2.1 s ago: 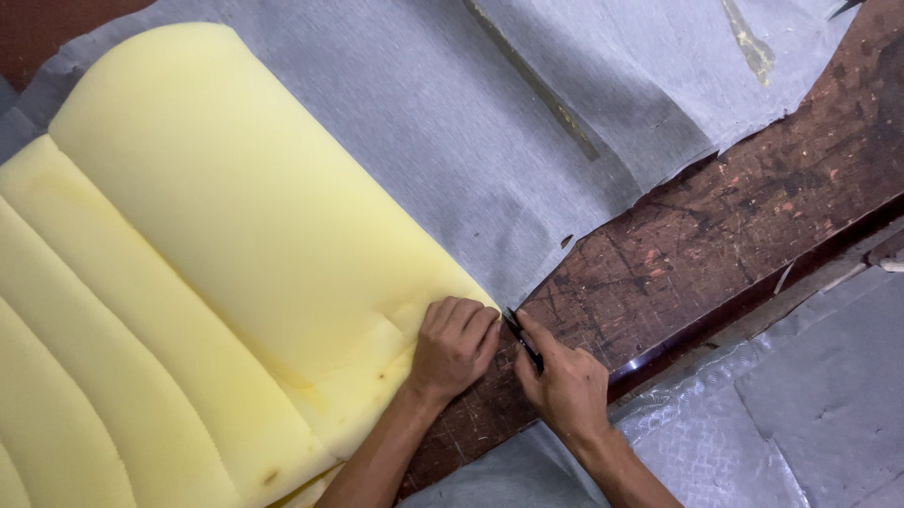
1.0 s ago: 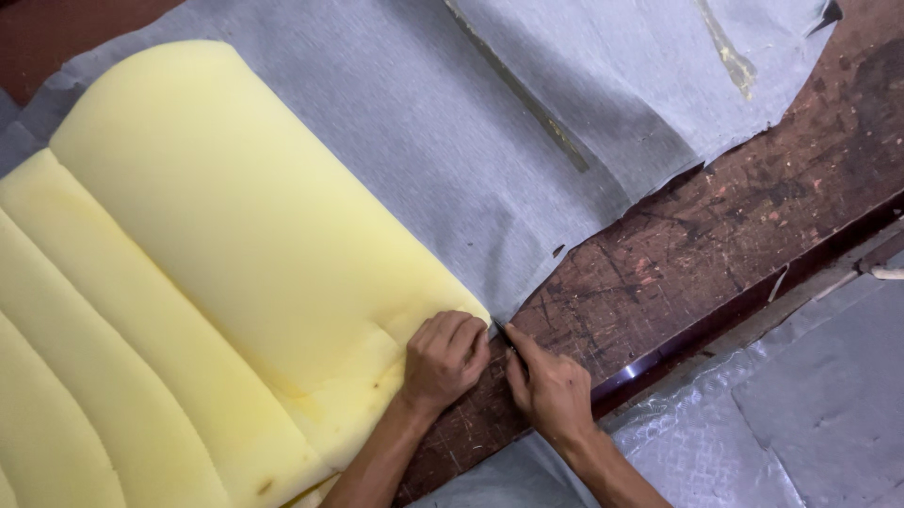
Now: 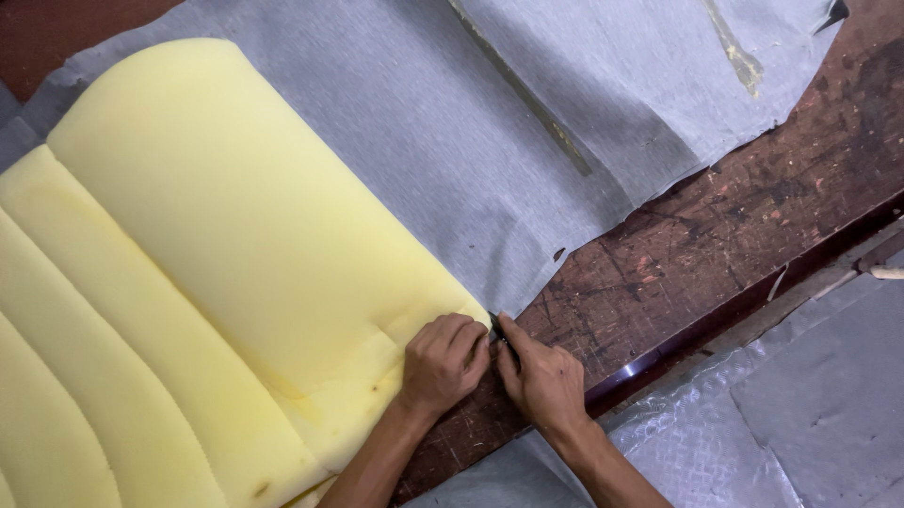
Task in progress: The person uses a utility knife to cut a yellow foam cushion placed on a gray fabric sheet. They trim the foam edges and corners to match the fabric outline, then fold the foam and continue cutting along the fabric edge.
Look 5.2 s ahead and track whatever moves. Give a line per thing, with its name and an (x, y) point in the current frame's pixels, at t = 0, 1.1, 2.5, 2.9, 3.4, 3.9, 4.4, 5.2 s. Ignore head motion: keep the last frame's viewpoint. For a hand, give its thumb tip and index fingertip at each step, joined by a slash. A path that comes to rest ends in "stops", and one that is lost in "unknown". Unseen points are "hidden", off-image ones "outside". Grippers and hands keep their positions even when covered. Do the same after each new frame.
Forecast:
black and blue thread snips: (506, 341) (503, 336) (489, 319) (488, 325) (487, 325) (480, 319) (470, 317) (461, 295)
yellow ribbed foam cushion: (185, 302) (182, 305) (178, 307) (169, 304) (174, 309) (171, 309) stops
left hand: (484, 338)/(479, 331) (481, 349)/(477, 337) (461, 348)/(462, 341) (449, 332)/(460, 321) (466, 325)/(458, 314) (471, 330)/(463, 320) (433, 327)/(429, 320) (454, 334)/(450, 320)
right hand: (500, 347)/(501, 314) (498, 344)/(500, 308) (478, 332)/(486, 286) (495, 349)/(500, 310) (499, 351)/(503, 317) (485, 344)/(490, 305) (479, 344)/(484, 306) (464, 323)/(471, 284)

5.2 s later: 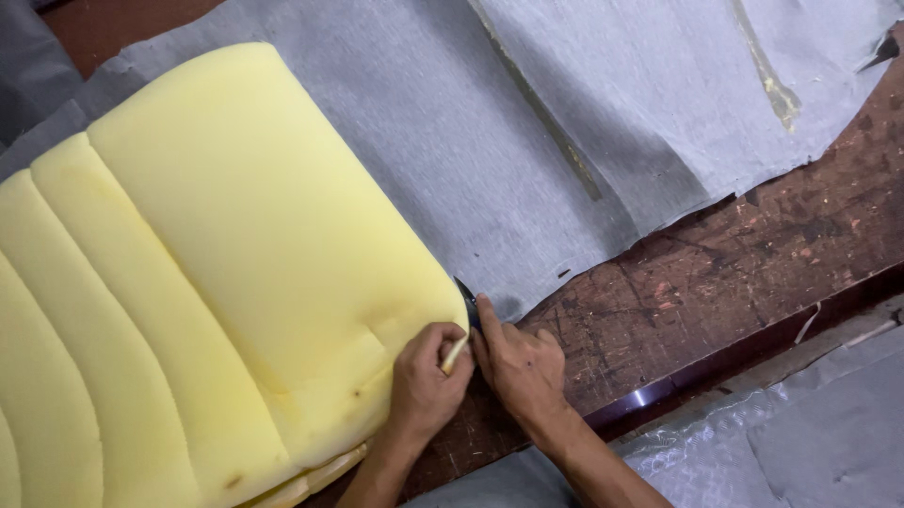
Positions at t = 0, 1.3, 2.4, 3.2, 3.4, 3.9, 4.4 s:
left hand: (462, 345)/(459, 331) (454, 331)/(452, 311) (442, 331)/(444, 312) (439, 332)/(437, 315) (442, 335)/(440, 317) (434, 335)/(433, 320) (439, 343)/(437, 328)
right hand: (473, 335)/(482, 297) (472, 336)/(478, 296) (474, 340)/(479, 298) (480, 341)/(485, 299) (476, 334)/(479, 293) (478, 330)/(481, 291) (468, 320)/(473, 280)

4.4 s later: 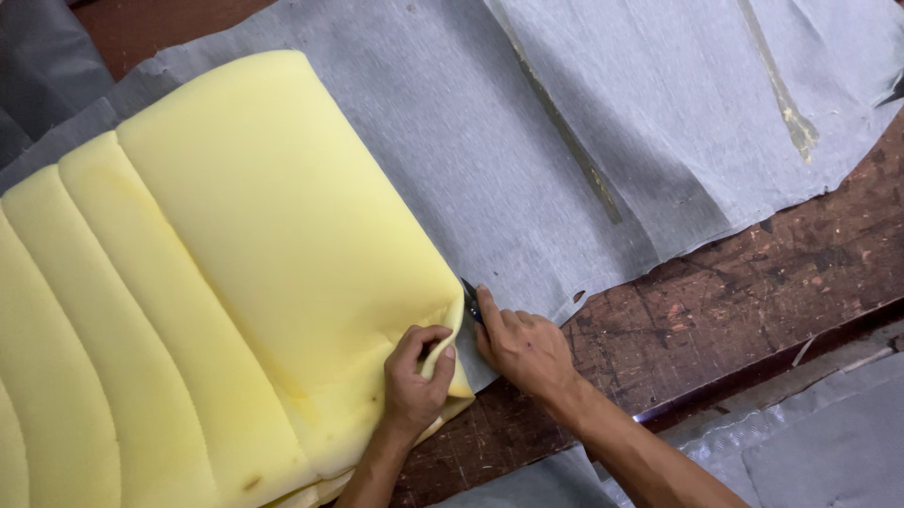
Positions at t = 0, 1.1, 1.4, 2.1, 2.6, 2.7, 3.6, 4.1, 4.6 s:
black and blue thread snips: (472, 302) (461, 291) (461, 289) (453, 280) (449, 277) (448, 276) (451, 287) (441, 271) (439, 269)
left hand: (449, 348)/(448, 333) (450, 359)/(448, 345) (439, 357)/(437, 345) (449, 369)/(447, 357) (429, 361)/(426, 353) (422, 363)/(419, 348) (405, 306)/(396, 311) stops
right hand: (479, 326)/(486, 286) (465, 313)/(473, 273) (469, 312)/(473, 274) (462, 306)/(468, 266) (451, 298)/(460, 263) (451, 298)/(459, 263) (453, 307)/(463, 267) (444, 291)/(452, 254) (444, 291)/(450, 255)

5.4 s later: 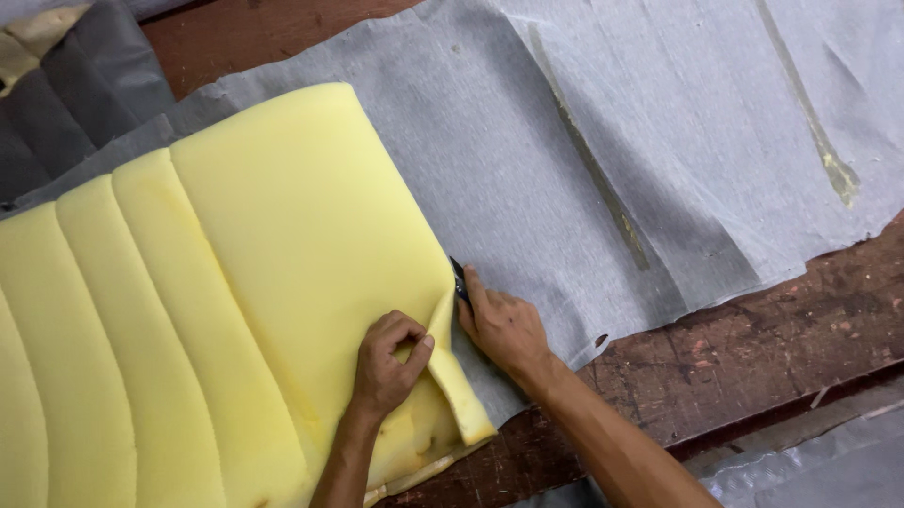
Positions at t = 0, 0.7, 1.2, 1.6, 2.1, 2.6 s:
black and blue thread snips: (459, 282) (456, 276) (453, 275) (450, 265) (450, 269) (488, 287)
left hand: (429, 340)/(420, 343) (421, 342)/(414, 345) (415, 343)/(410, 348) (420, 346)/(413, 351) (420, 347)/(426, 324) (454, 294)/(435, 292)
right hand: (461, 304)/(471, 267) (461, 296)/(467, 263) (458, 298)/(466, 261) (446, 285)/(460, 251) (452, 290)/(461, 256) (484, 302)/(498, 266)

